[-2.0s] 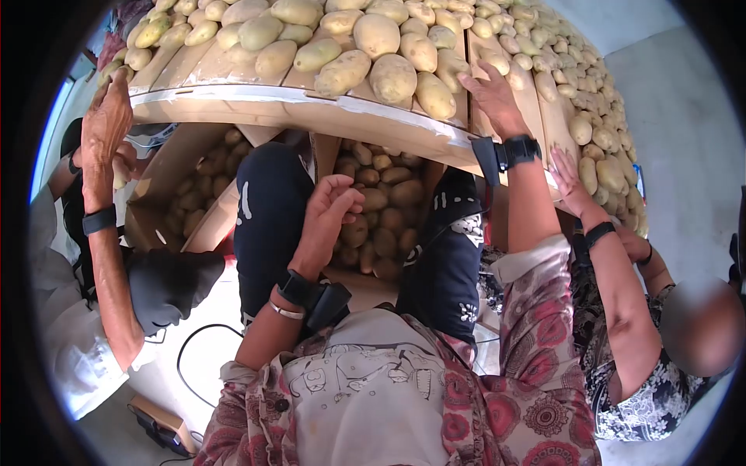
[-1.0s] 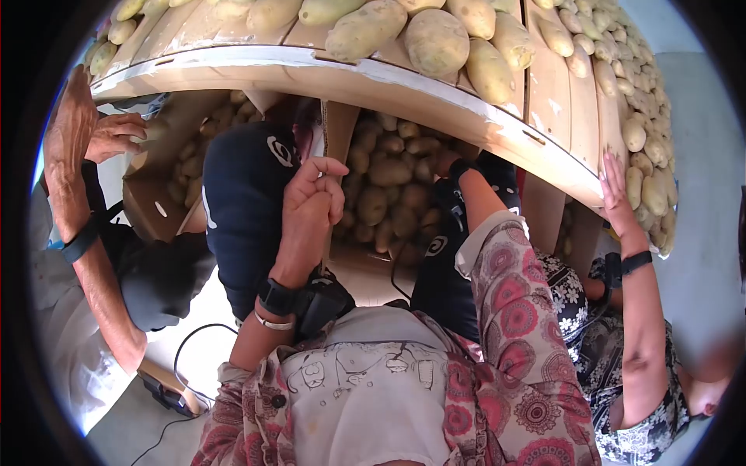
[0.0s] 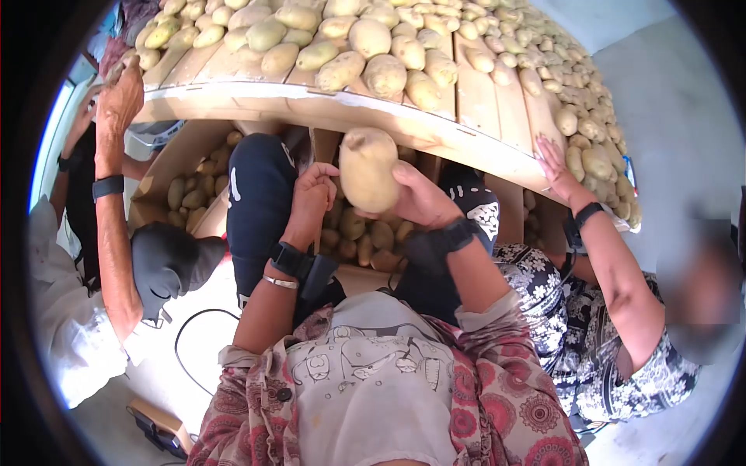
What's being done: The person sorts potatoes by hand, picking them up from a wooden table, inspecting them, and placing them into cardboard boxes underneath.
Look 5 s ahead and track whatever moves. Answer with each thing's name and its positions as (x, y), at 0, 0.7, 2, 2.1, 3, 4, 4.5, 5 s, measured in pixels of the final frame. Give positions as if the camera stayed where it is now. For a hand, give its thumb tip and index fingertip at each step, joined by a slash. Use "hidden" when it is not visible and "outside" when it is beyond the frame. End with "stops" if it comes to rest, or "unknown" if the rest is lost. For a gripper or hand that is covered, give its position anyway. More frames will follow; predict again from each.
large pale potato with a knob: (368, 170) (328, 185) (322, 186) (325, 185) (331, 183) (385, 202) (360, 207) (440, 155)
left hand: (329, 188)/(338, 172) (328, 175)/(330, 162) (334, 177)/(321, 166) (336, 175)/(323, 166) (346, 181)/(327, 168) (376, 203)/(376, 191) (337, 183)/(367, 188) (366, 177)/(353, 147)
right hand: (389, 168)/(353, 166) (325, 202)/(342, 165) (417, 193)/(424, 193) (513, 157)/(511, 142) (425, 194)/(427, 191) (374, 207)/(389, 174) (372, 204)/(374, 170) (442, 163)/(446, 130)

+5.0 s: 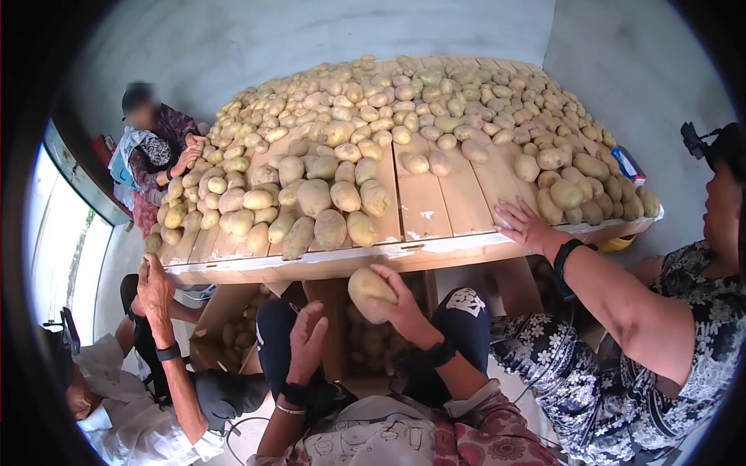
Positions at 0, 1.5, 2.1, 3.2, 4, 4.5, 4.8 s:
large round greenish potato: hidden hidden hidden hidden (351, 333) (346, 353) (344, 342)
left hand: (329, 323)/(318, 302) (312, 316)/(314, 300) (313, 314)/(310, 293) (290, 328)/(289, 327) (296, 328)/(296, 324) (324, 349)/(332, 329) (319, 343)/(336, 332)
right hand: (368, 301)/(374, 267) (342, 222)/(333, 224) (366, 313)/(369, 315) (364, 344)/(364, 337) (370, 312)/(334, 329) (364, 354)/(343, 342) (351, 368)/(359, 316)

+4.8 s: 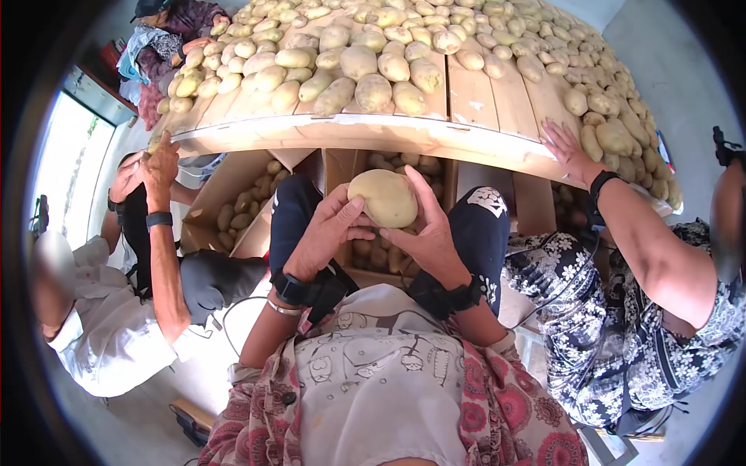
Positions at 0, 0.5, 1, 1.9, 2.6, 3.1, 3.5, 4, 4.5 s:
large round greenish potato: (382, 198) (375, 198) (386, 212) (384, 215) (448, 97) (448, 101) stops
left hand: (354, 192)/(373, 187) (350, 199)/(366, 180) (358, 185)/(386, 191) (361, 210)/(362, 197) (300, 198)/(302, 192) stops
right hand: (385, 230)/(408, 169) (401, 218)/(410, 170) (422, 192)/(391, 203) (385, 231)/(390, 194) (443, 104)/(470, 98) (445, 106)/(465, 97) (440, 128)/(471, 105) (382, 229)/(384, 224) (391, 266)/(396, 260)

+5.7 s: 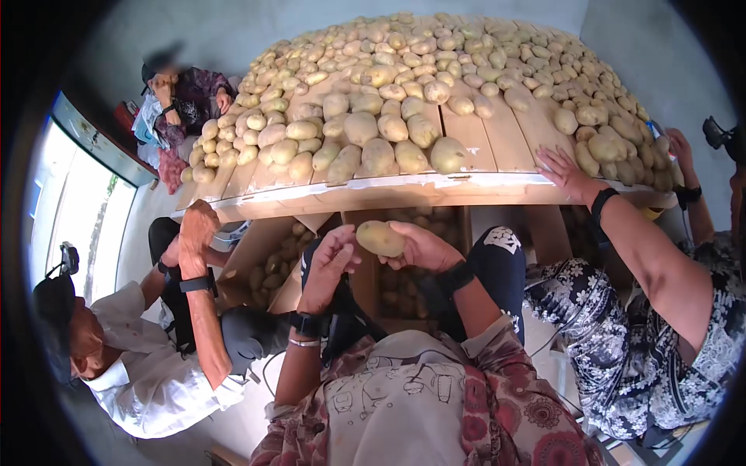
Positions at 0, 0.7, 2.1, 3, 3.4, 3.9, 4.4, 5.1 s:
blemished tan potato: (380, 239) (377, 236) (383, 238) (379, 241) (382, 244) (470, 145) (450, 112) (450, 112)
left hand: (351, 247)/(352, 228) (353, 239)/(363, 224) (359, 246)/(365, 225) (355, 240)/(364, 223) (355, 239)/(367, 236) (330, 263)/(328, 252) stops
right hand: (394, 223)/(375, 241) (394, 226)/(383, 229) (403, 226)/(392, 225) (405, 229)/(386, 228) (395, 241)/(383, 234) (467, 150)/(478, 136) (459, 113)/(465, 97) (400, 219)/(400, 224)

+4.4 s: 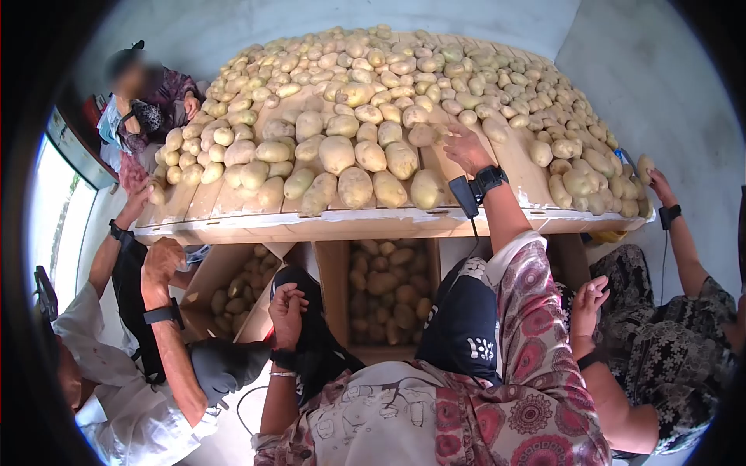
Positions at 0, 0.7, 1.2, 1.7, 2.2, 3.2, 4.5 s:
medium oval yellow potato: hidden hidden hidden hidden (376, 270) (380, 286) (377, 296)
left hand: (298, 295)/(298, 286) (297, 295)/(300, 289) (293, 291)/(294, 285) (295, 290)/(298, 285) (327, 278)/(334, 269) (378, 309)/(364, 268) (346, 282)/(371, 298)
right hand: (441, 145)/(447, 128) (378, 255)/(376, 258) (394, 319)/(392, 307) (392, 321)/(388, 308) (386, 282)/(376, 243) (409, 272)/(389, 267) (401, 280)/(396, 294)

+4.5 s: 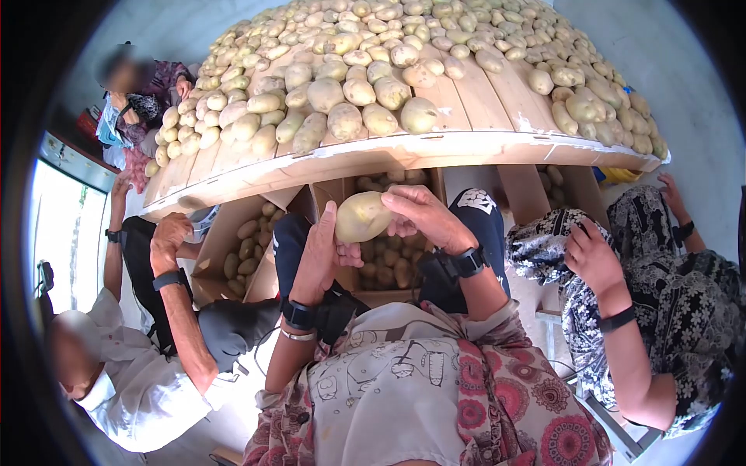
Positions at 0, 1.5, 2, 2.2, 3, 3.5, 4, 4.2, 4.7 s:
medium oval yellow potato: (362, 217) (363, 222) (366, 224) (365, 227) (364, 230) (401, 172) (447, 75) (431, 90) (430, 93)
left hand: (328, 203)/(358, 222) (348, 220)/(357, 205) (353, 217)/(364, 210) (351, 216)/(363, 212) (356, 225)/(365, 217) (330, 233)/(319, 214) (340, 254)/(335, 237) (340, 256)/(334, 239) (331, 248)/(332, 238)
right hand: (385, 195)/(383, 214) (376, 235)/(367, 205) (380, 236)/(373, 207) (378, 236)/(372, 208) (370, 252)/(363, 209) (396, 191)/(402, 155) (432, 83)/(461, 68) (428, 88)/(442, 77) (450, 95)/(451, 90)

